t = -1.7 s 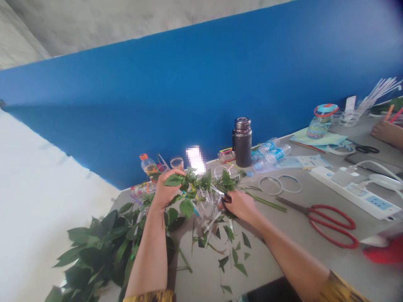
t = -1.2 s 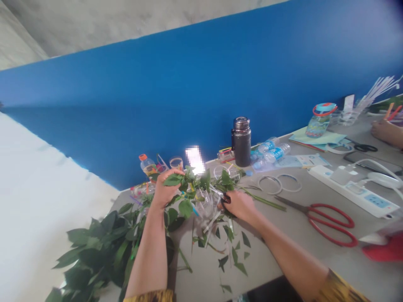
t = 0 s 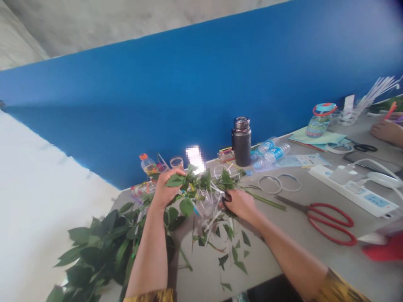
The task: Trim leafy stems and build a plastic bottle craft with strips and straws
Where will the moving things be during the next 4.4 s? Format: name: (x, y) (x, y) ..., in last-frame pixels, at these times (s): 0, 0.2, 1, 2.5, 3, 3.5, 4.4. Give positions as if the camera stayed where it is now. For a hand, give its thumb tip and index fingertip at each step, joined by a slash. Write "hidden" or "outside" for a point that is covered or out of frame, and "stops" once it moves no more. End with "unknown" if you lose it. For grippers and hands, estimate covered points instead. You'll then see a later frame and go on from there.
small black scissors: (225, 197) (226, 197) (250, 201) (257, 195) stops
left hand: (183, 181)/(185, 177) (184, 182)/(185, 177) (183, 181)/(184, 176) (178, 180)/(181, 175) (181, 177)/(178, 172) (174, 171)/(170, 173) (184, 176)/(177, 172)
right hand: (221, 203)/(228, 202) (222, 203)/(229, 203) (249, 193)/(254, 198) (198, 213)/(202, 186) (198, 210)/(201, 188) (199, 212)/(199, 192) (203, 213)/(201, 191)

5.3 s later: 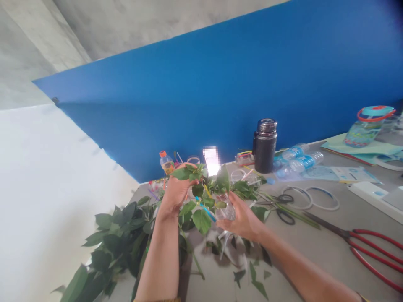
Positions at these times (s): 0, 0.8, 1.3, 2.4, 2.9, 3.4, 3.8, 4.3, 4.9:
clear plastic bottle craft with leaves and straws: (215, 203) (215, 203) (216, 202) (216, 201) (216, 198) (217, 195) (214, 195) (212, 195) (209, 199)
left hand: (203, 177)/(196, 170) (198, 182)/(197, 174) (198, 181)/(196, 174) (201, 183)/(200, 172) (173, 176)/(168, 168) (220, 220)/(213, 204) (223, 212)/(218, 205) (221, 209)/(215, 205) (218, 211)/(212, 206)

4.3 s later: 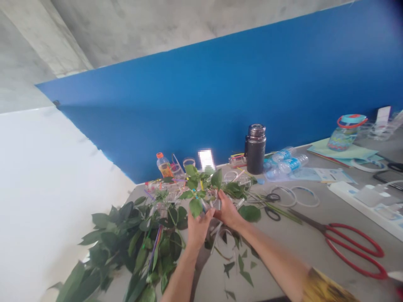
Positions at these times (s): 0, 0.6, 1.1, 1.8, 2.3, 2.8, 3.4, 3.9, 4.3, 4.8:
single green leaf: hidden hidden hidden hidden hidden hidden (232, 191) (231, 189) (231, 189) (240, 179)
left hand: (213, 207)/(208, 203) (211, 209)/(206, 205) (212, 210)/(205, 205) (199, 227)/(194, 220) (246, 233)/(244, 237) (241, 211)/(236, 215) (243, 207)/(236, 204) (238, 205)/(235, 200) (239, 210)/(237, 211) (249, 223)/(246, 218)
right hand: (209, 210)/(208, 194) (209, 212)/(204, 194) (222, 205)/(215, 196) (232, 195)/(233, 195) (241, 182)/(239, 183) (246, 175)/(244, 183) (238, 189)/(240, 197) (234, 198)/(240, 200) (235, 196)/(239, 199) (244, 193)/(242, 190)

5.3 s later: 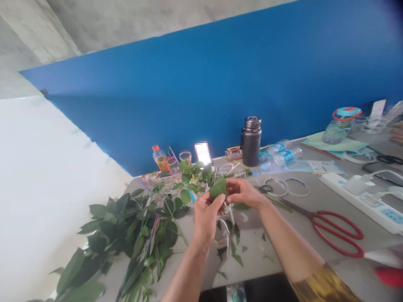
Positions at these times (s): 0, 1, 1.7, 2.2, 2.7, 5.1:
single green leaf: (218, 188) (170, 169) (176, 170) (178, 175) hidden hidden
left hand: (226, 195)/(223, 198) (177, 173)/(173, 169) (181, 176)/(178, 175) (169, 171)/(175, 178) unknown
right hand: (226, 201)/(219, 191) (205, 210)/(215, 175) (205, 212)/(214, 176) (206, 212)/(212, 177) (206, 211)/(211, 178) (219, 196)/(210, 187)

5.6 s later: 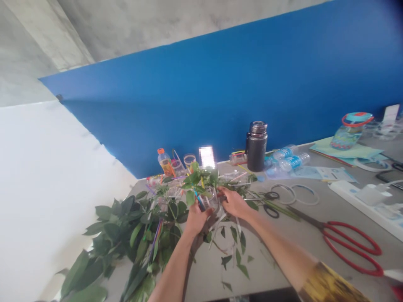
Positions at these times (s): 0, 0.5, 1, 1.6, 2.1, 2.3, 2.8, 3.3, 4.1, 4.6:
clear plastic bottle craft with leaves and straws: (205, 192) (205, 187) (198, 184) (196, 183) stops
clear plastic craft with colorful straws and strips: (162, 189) (162, 189) (162, 189) (162, 189) (162, 189) (162, 189) (162, 189) (162, 189) (139, 209) (130, 213)
long leafy stem: hidden hidden hidden hidden hidden hidden (171, 230) (171, 230) (164, 225) (160, 231)
right hand: (225, 202)/(215, 188) (230, 199)/(224, 187) (222, 199)/(218, 194) (223, 199)/(219, 194) (223, 197)/(220, 193) (224, 195)/(221, 195) (223, 198)/(224, 203) (224, 200)/(223, 203) (223, 200)/(223, 204) (208, 215)/(212, 220)

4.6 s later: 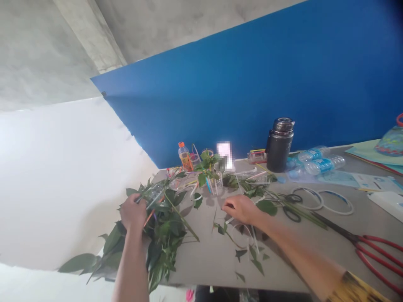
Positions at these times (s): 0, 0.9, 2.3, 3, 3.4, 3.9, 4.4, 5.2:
orange-capped juice bottle: (185, 157) (185, 157) (185, 157) (181, 158) (172, 151) (163, 142) (211, 177) (248, 177)
clear plastic craft with colorful straws and strips: (156, 195) (155, 191) (168, 186) stops
long leafy stem: (179, 216) (181, 215) (190, 222) stops
left hand: (142, 199)/(143, 196) (143, 187)/(144, 188) unknown
right hand: (224, 208)/(227, 213) (197, 218)/(198, 230) (199, 225)/(201, 225) (200, 223)/(201, 224) (201, 223)/(201, 224) (198, 204)/(196, 202) (217, 208)/(213, 189) (246, 182)/(244, 170)

